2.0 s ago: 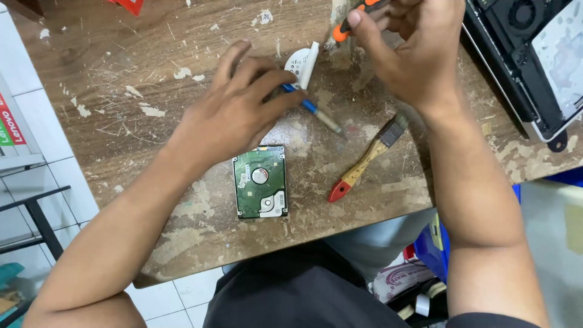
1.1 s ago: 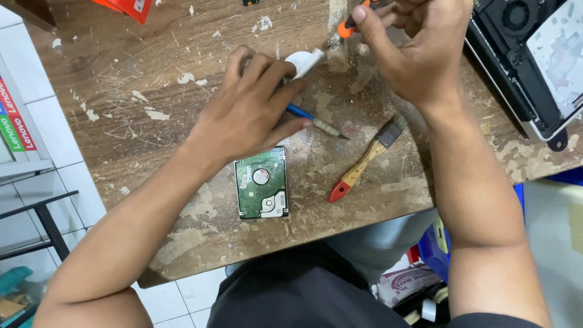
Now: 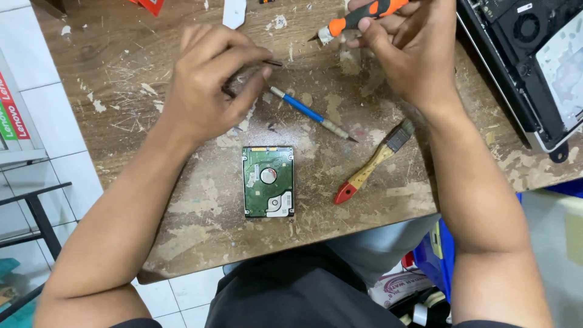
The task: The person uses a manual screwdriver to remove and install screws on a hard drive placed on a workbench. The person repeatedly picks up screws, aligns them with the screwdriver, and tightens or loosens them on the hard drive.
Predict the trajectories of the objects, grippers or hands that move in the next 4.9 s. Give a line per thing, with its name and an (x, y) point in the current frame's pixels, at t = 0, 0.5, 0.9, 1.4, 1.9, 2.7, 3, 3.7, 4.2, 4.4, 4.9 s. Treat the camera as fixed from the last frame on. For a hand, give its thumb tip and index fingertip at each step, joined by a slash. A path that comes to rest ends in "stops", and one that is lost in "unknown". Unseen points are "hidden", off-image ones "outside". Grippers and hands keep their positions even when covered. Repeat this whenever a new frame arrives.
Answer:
orange and black screwdriver: (369, 12) (377, 14) (386, 12) (376, 29) (357, 47) (355, 52) (349, 56) (338, 73) (289, 88) (274, 98) (268, 103)
small metal screwdriver bit: (312, 38) (308, 38) (322, 48) (304, 67) (283, 88) hidden hidden (264, 65) (246, 53) (261, 34) (317, 92)
left hand: (270, 69)/(268, 60) (274, 72)/(273, 53) (255, 80)/(270, 61) (295, 101)/(278, 75) (291, 84)/(281, 77) (284, 83)/(278, 80) (282, 80)/(275, 75) (271, 71)/(252, 24) (290, 87)/(303, 80) (280, 84)/(295, 85) (298, 120)/(295, 106)
right hand: (364, 17)/outside (367, 19)/outside (380, 13)/outside (374, 34)/outside (355, 50)/(383, 21) (354, 48)/(378, 21) (351, 50)/(378, 32) (337, 76)/(366, 62) (304, 98)/(297, 60) (356, 57)/(338, 49) (318, 91)/(325, 95)

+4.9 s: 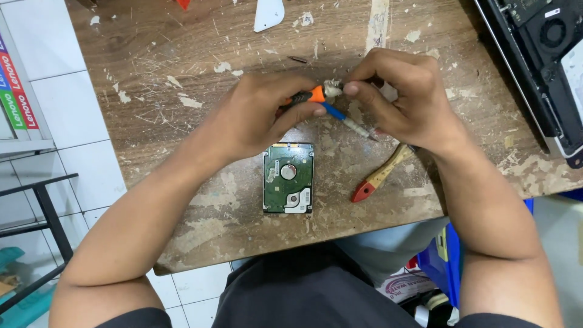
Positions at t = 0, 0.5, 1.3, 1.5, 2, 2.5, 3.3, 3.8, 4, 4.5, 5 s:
orange and black screwdriver: (296, 97) (292, 94) (273, 47) (266, 38) (266, 33) (266, 32) (296, 77) (300, 89) (301, 90) (300, 91) (308, 83)
small metal screwdriver bit: (344, 88) (339, 85) (370, 48) (379, 44) hidden hidden hidden hidden hidden hidden hidden
small metal screwdriver bit: (298, 60) (298, 60) (298, 60) (298, 60) (298, 60) (298, 60) (350, 65) (343, 80) (343, 80) (341, 81) (338, 63)
left hand: (325, 115)/(322, 101) (314, 111)/(318, 97) (272, 51)/(295, 50) (255, 48)/(282, 49) (248, 39)/(275, 42) (250, 36)/(273, 56) (269, 89)/(308, 76) (275, 98)/(311, 86) stops
right hand: (345, 87)/(351, 91) (334, 89)/(339, 82) (372, 52)/(372, 45) (380, 47)/(376, 43) (333, 73)/(331, 61) (301, 74)/(308, 67) (352, 69)/(357, 52) (346, 91)/(356, 76) (344, 89)/(355, 73) (343, 84)/(353, 71) (325, 102)/(324, 53)

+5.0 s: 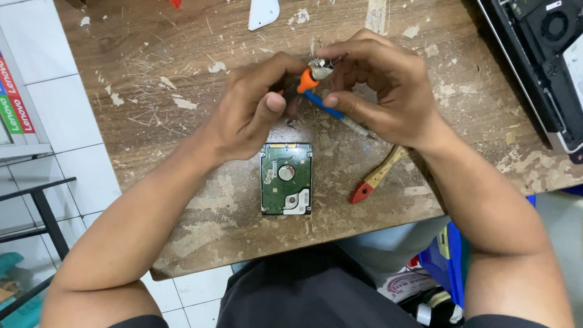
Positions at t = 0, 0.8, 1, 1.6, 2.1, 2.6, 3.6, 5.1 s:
orange and black screwdriver: (305, 83) (421, 45) (438, 47) (449, 62) (385, 100) (385, 99) (373, 95) (386, 95)
small metal screwdriver bit: (335, 62) (364, 21) (372, 29) (365, 77) (306, 112) hidden hidden (303, 75)
left hand: (276, 102)/(309, 87) (315, 84)/(315, 75) (315, 81)/(314, 76) (312, 88)/(308, 72) (325, 114)/(319, 98) (322, 103)/(317, 96) (316, 88)/(309, 83) (286, 71)/(295, 67)
right hand: (323, 102)/(322, 52) (395, 51)/(413, 31) (422, 46)/(421, 35) (428, 69)/(466, 60) (359, 113)/(387, 110) (355, 110)/(382, 110) (346, 102)/(373, 108) (369, 110)/(403, 119)

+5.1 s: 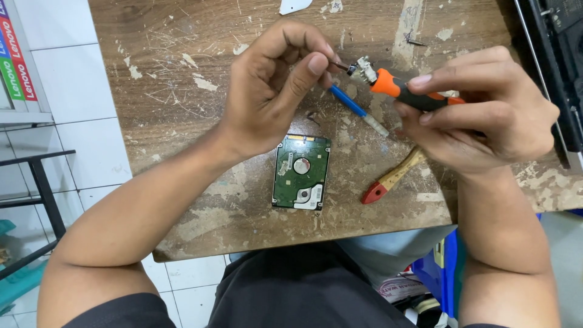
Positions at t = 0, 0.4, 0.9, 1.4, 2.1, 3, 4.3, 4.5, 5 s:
orange and black screwdriver: (419, 96) (418, 93) (456, 72) (467, 69) (387, 137) (371, 129) (357, 150) (357, 150) (350, 144)
small metal screwdriver bit: (340, 66) (336, 71) (371, 53) (384, 48) hidden hidden hidden hidden hidden
left hand: (320, 60)/(329, 57) (322, 62)/(320, 58) (349, 112)/(307, 85) (361, 117)/(314, 106) (348, 144)/(361, 124) (342, 151)/(343, 143) (305, 112)/(324, 123) (304, 107)/(327, 116) (321, 91)/(332, 96)
right hand: (400, 109)/(434, 122) (395, 99)/(435, 107) (445, 82)/(484, 77) (461, 81)/(501, 73) (366, 154)/(405, 110) (345, 133)/(376, 111) (348, 159)/(380, 140) (345, 172)/(353, 112) (358, 154)/(369, 131)

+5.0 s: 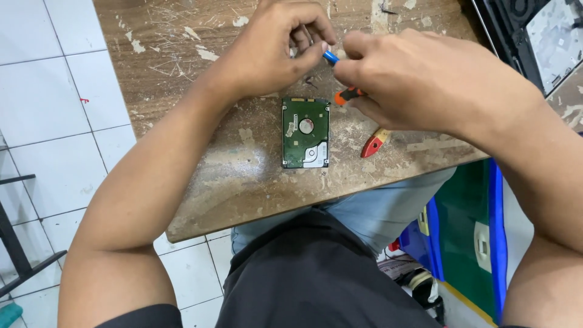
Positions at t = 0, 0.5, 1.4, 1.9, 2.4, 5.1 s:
orange and black screwdriver: (352, 93) (343, 97) (346, 93) (342, 94) hidden outside
left hand: (322, 47)/(333, 49) (323, 45)/(331, 45) (328, 49)/(332, 45) (325, 49)/(331, 46) (307, 99)/(318, 95) (317, 25)/(322, 19)
right hand: (360, 100)/(367, 79) (341, 93)/(384, 81) (346, 101)/(369, 75) (357, 84)/(365, 81) (341, 100)/(382, 93) outside

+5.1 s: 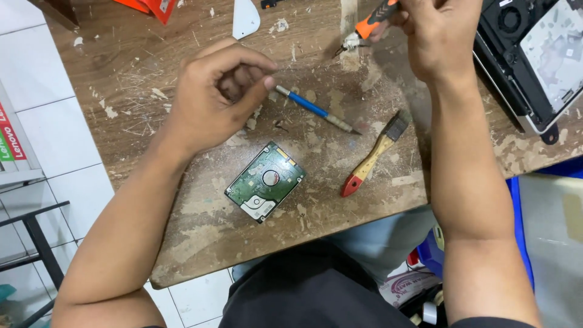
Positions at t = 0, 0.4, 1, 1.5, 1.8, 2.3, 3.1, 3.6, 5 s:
orange and black screwdriver: (381, 15) (366, 41) (352, 57) (347, 62) (345, 63) (350, 66) (352, 69) (377, 59) (363, 71)
small metal screwdriver bit: (337, 53) (296, 89) hidden hidden hidden (276, 101) (282, 82) (287, 69) (276, 66)
left hand: (274, 79)/(276, 74) (299, 105)/(289, 82) (291, 91)/(286, 88) (286, 100)/(285, 93) (285, 97)/(281, 91) (292, 103)/(284, 92) (284, 89)/(283, 86) (269, 77)/(274, 70) (268, 70)/(275, 66)
right hand: outside/(395, 0) (363, 28)/(379, 12) (342, 47)/(376, 28) (349, 50)/(368, 38) (347, 48)/(363, 41) (351, 57)/(372, 41) (336, 66)/(376, 43) (377, 55)/(417, 36) (357, 78)/(404, 58)

